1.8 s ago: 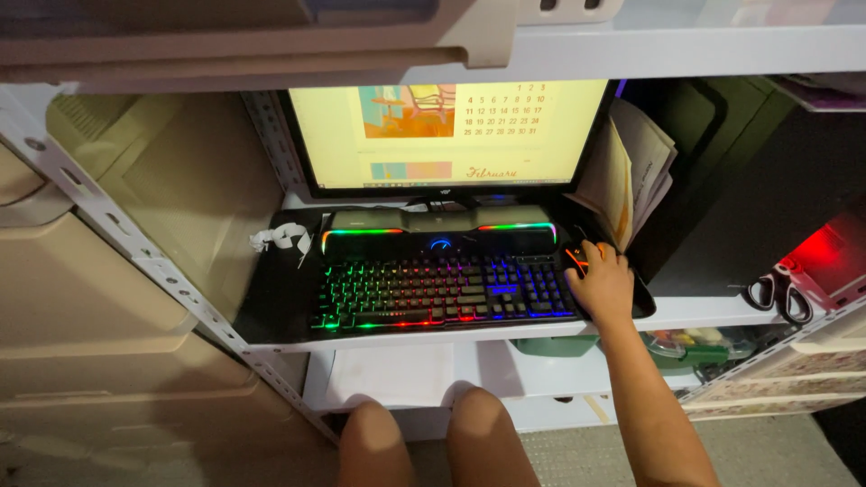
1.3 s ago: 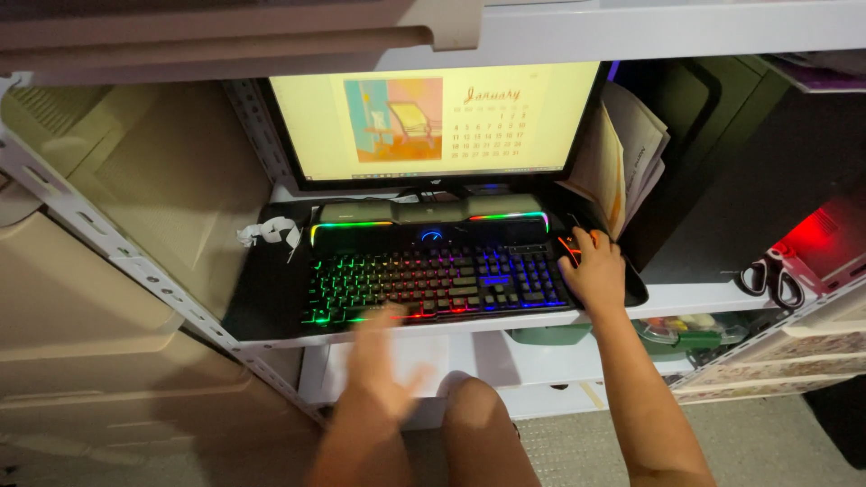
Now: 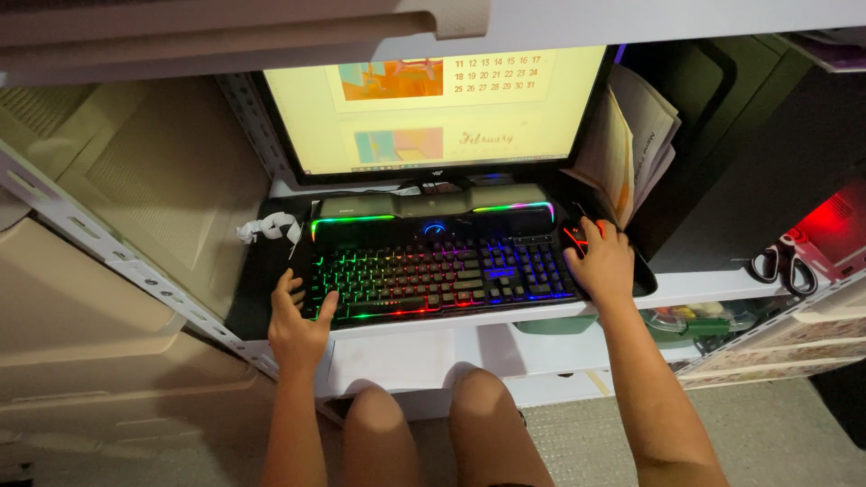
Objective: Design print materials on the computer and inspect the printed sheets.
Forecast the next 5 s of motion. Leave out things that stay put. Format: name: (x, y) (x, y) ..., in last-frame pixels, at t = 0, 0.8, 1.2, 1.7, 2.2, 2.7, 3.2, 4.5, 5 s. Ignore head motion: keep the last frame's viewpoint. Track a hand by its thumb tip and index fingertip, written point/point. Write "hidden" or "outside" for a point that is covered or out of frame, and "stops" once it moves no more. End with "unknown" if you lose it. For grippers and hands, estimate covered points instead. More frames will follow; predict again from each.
left hand: (334, 291)/(289, 272) (335, 292)/(291, 273) (334, 290)/(290, 272) (334, 291)/(294, 273) (334, 291)/(296, 274) (335, 292)/(295, 275) (335, 291)/(296, 275) (340, 295)/(301, 276) (346, 301)/(306, 280)

